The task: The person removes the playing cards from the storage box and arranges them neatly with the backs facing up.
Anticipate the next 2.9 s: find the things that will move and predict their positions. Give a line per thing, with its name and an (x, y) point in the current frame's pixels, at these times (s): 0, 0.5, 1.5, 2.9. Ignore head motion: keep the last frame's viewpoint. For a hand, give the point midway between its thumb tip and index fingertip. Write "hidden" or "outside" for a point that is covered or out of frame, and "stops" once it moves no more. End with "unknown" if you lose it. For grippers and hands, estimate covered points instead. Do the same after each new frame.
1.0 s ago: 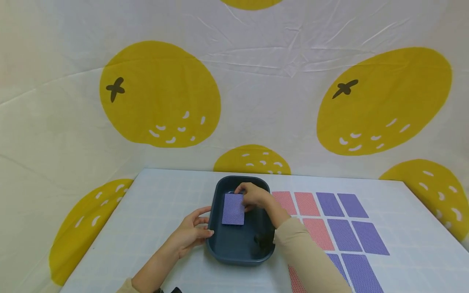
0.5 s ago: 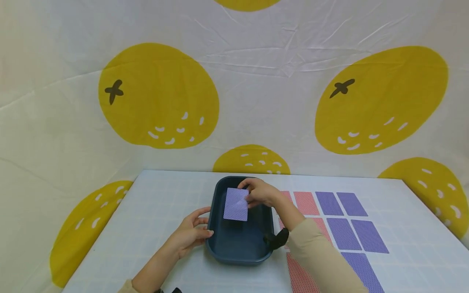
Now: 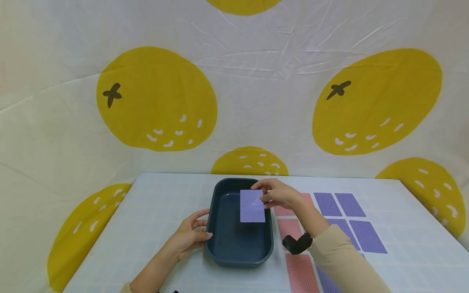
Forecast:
blue-backed playing card: (252, 206) (278, 208) (344, 242) hidden
right hand: (255, 196) (280, 196) (343, 228) unknown

